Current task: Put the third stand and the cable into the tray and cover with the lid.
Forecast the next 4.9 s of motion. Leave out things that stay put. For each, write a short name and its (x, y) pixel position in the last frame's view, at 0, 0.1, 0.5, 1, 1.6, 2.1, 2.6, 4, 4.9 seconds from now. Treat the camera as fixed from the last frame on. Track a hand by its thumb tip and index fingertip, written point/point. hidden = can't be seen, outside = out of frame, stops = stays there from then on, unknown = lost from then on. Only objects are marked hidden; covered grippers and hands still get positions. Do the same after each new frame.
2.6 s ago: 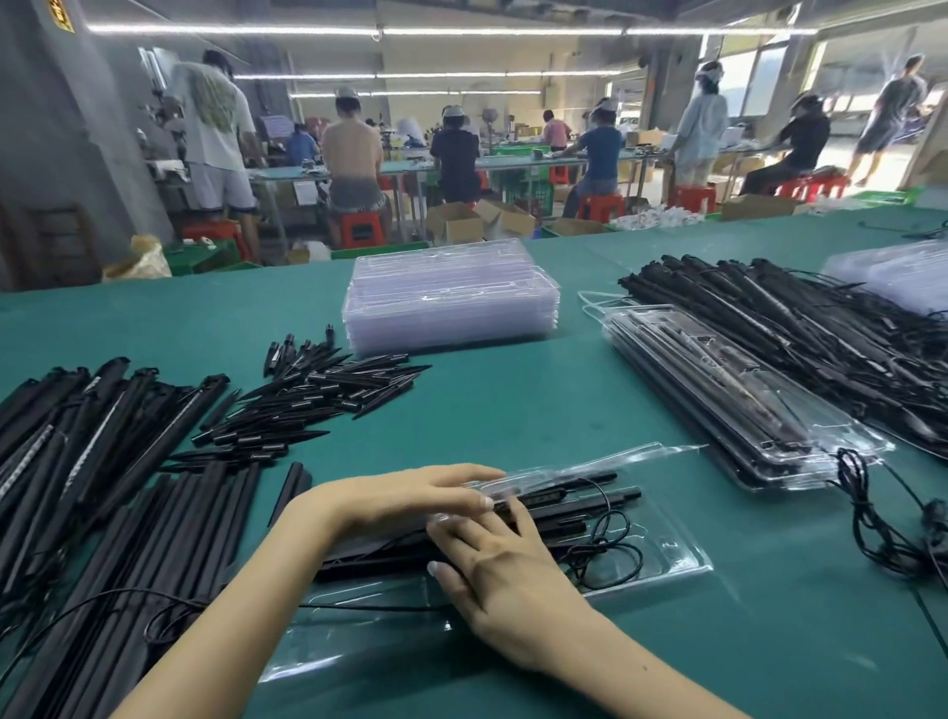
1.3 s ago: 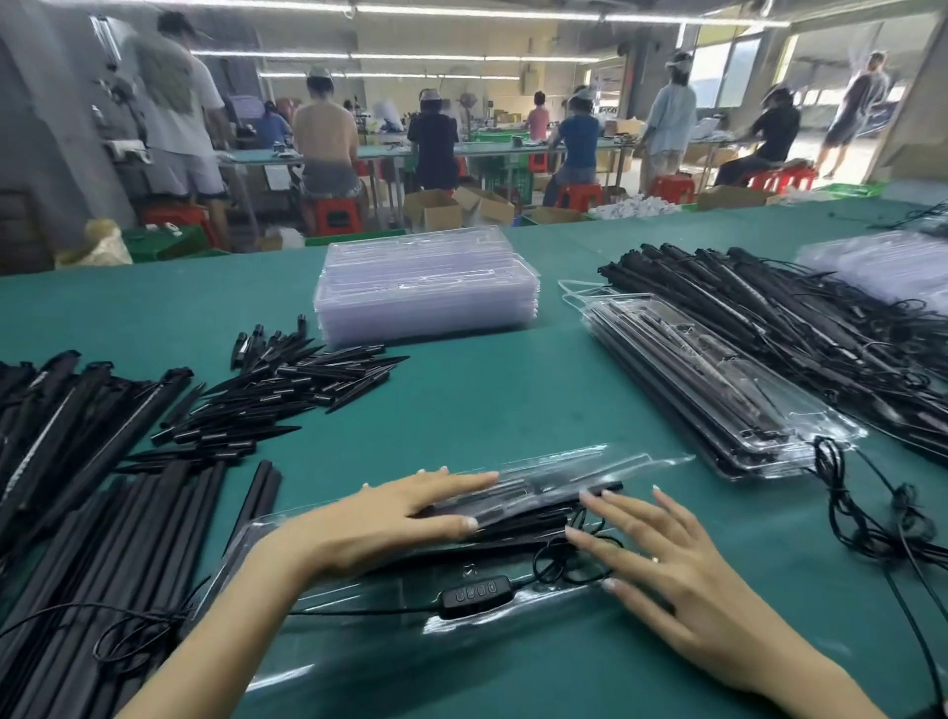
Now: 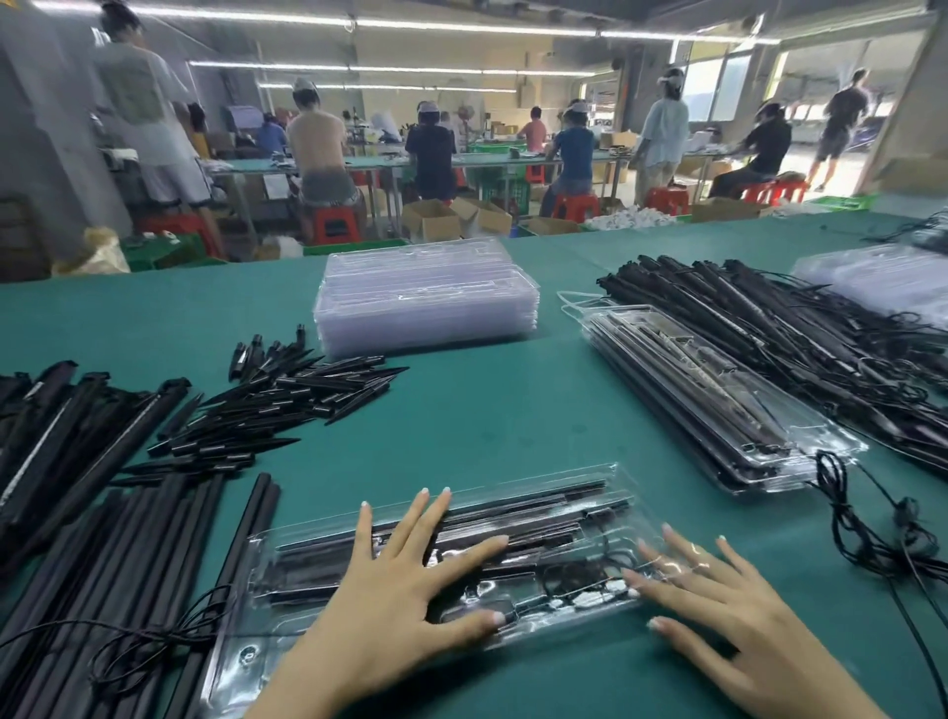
clear clamshell tray filled with black parts: (437, 563) (436, 566) (450, 567) (436, 565) (433, 573) (439, 568) (441, 570) (463, 546) (501, 521)
bundled black cable with inline controller: (148, 646) (148, 646) (148, 646) (148, 646) (148, 646) (148, 646) (148, 646) (133, 651) (230, 618)
left hand: (501, 618)/(509, 535) (502, 621)/(510, 535) (506, 624)/(522, 544) (493, 615)/(493, 509) (494, 620)/(487, 505) (500, 623)/(449, 471) (461, 649)/(428, 510) (445, 613)/(430, 507) (263, 637)/(274, 561)
right hand: (654, 598)/(623, 565) (686, 603)/(658, 591) (694, 523)/(689, 525) (642, 539)/(636, 562) (639, 560)/(661, 579) (643, 567)/(655, 575) (601, 521)/(617, 483) (472, 553)/(478, 580) (503, 542)/(512, 551)

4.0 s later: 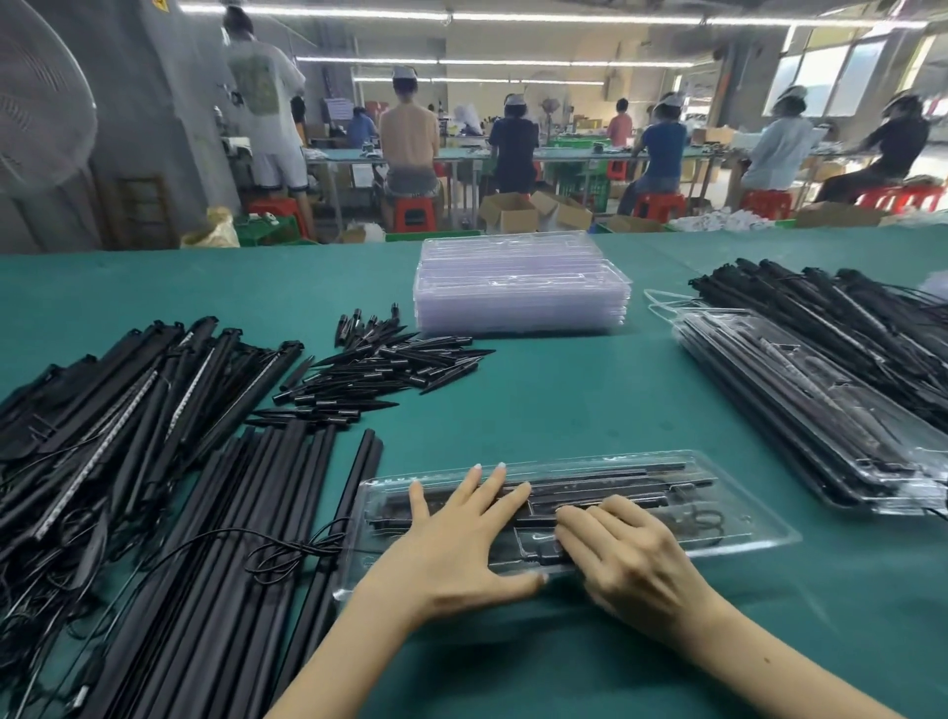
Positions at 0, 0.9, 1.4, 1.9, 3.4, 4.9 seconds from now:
clear clamshell tray filled with black parts: (563, 516) (598, 499) (590, 503) (587, 512) (610, 518) (600, 524)
bundled black cable with inline controller: (289, 554) (355, 544) (366, 531) (367, 513) (338, 528) (338, 528)
left hand: (545, 573)/(530, 477) (387, 563)/(396, 501) (376, 556)/(386, 546) (374, 528)/(380, 511) (430, 526)/(429, 556) (409, 532)/(418, 560)
right hand: (574, 522)/(575, 549) (600, 519)/(606, 530) (482, 595)/(483, 525) (411, 586)/(420, 553) (406, 567)/(418, 497) (391, 603)/(403, 505)

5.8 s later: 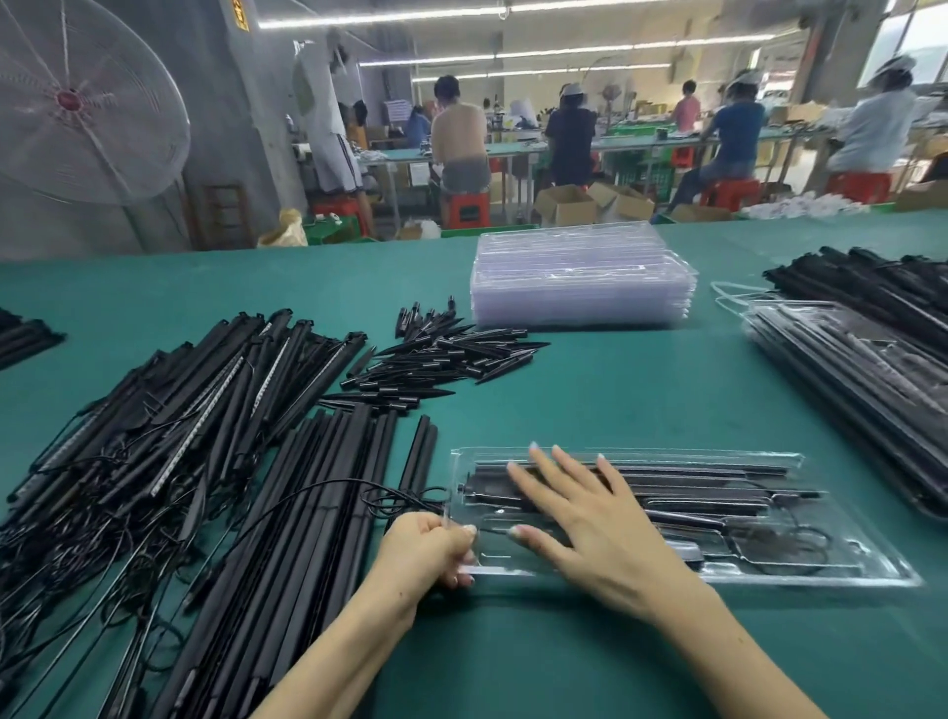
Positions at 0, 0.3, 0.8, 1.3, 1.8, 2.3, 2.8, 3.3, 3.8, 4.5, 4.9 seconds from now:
clear clamshell tray filled with black parts: (659, 513) (659, 514) (642, 518) (652, 517) (652, 518) (643, 517) (638, 517) (633, 519) (676, 424) outside (947, 377)
bundled black cable with inline controller: (403, 503) (403, 503) (403, 503) (403, 503) (403, 503) (407, 503) (411, 491) (483, 504) (557, 396) outside outside
left hand: (472, 531)/(468, 547) (464, 519)/(436, 555) (533, 482)/(525, 432) (550, 477)/(534, 431) (596, 488)/(581, 433) (440, 485)/(424, 489) (410, 473)/(423, 451) (563, 480)/(541, 461) (617, 438)/(605, 443) outside/(941, 380) outside/(831, 368)
right hand: (511, 531)/(507, 450) (525, 515)/(501, 470) (609, 456)/(603, 411) (619, 470)/(610, 427) (661, 463)/(656, 416) (724, 487)/(707, 442) (734, 483)/(710, 449) (841, 535)/(845, 522) (904, 346)/(888, 367) outside outside

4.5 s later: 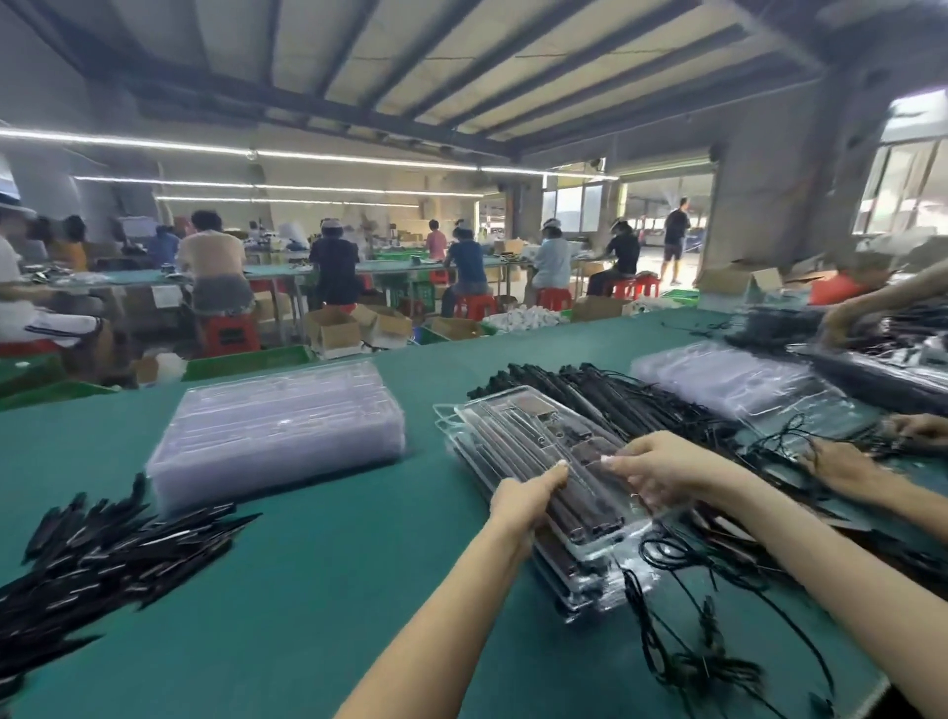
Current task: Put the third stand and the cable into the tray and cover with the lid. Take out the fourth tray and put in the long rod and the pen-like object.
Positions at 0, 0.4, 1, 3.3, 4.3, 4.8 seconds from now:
clear clamshell tray filled with black parts: (545, 463) (552, 490) (546, 485) (392, 449) stops
left hand: (569, 464)/(549, 493) (560, 493)/(494, 491) (558, 487)/(520, 456) unknown
right hand: (602, 469)/(610, 483) (614, 488)/(613, 504) (621, 477)/(587, 461) unknown

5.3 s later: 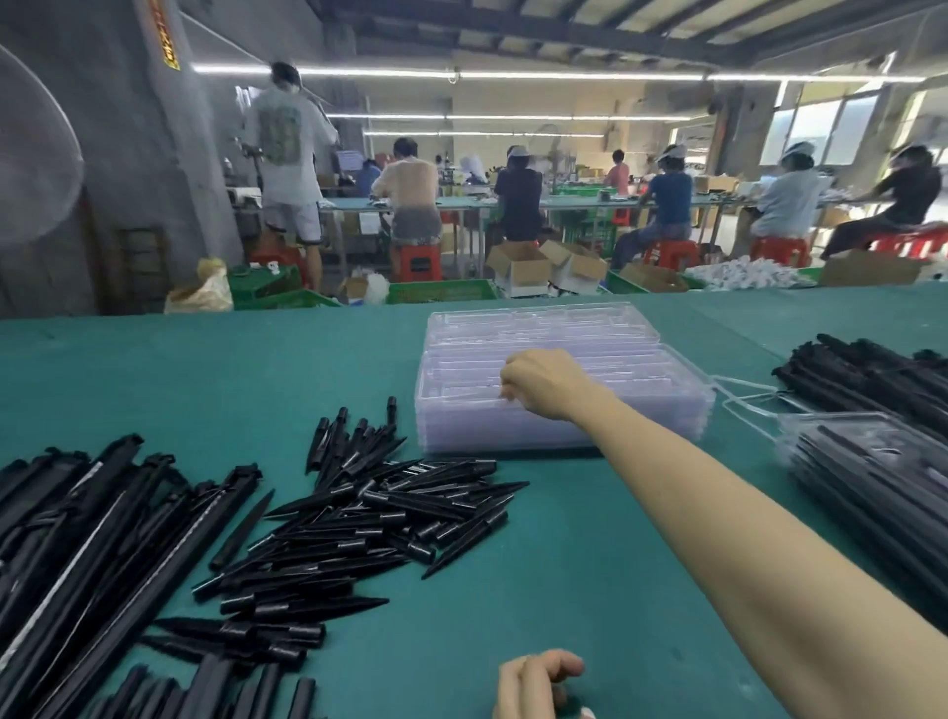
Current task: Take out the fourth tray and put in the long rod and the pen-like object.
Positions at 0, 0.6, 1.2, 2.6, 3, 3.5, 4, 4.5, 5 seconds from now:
empty clear clamshell tray: hidden (565, 350) (564, 354) (560, 354) (562, 349) (571, 328) (573, 346) (551, 237) (652, 279)

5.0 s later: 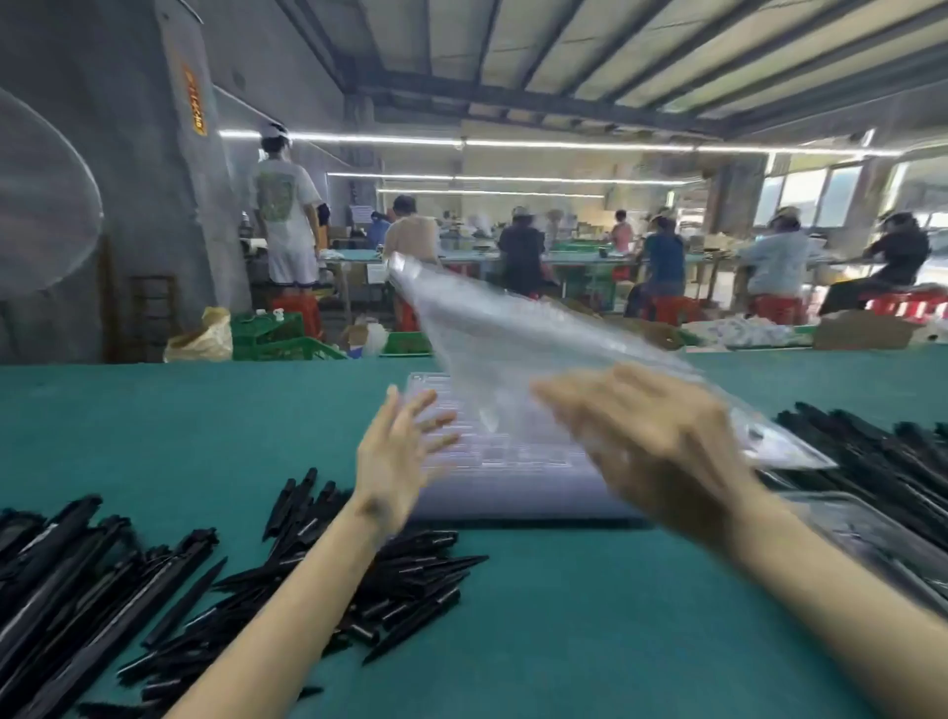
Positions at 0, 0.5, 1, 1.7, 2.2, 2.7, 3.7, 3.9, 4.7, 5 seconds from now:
empty clear clamshell tray: (578, 371) outside outside outside outside outside outside outside outside outside
left hand: (407, 390)/(444, 392) outside outside outside outside outside outside outside outside outside
right hand: (588, 401)/(543, 371) outside outside outside outside outside outside outside outside outside

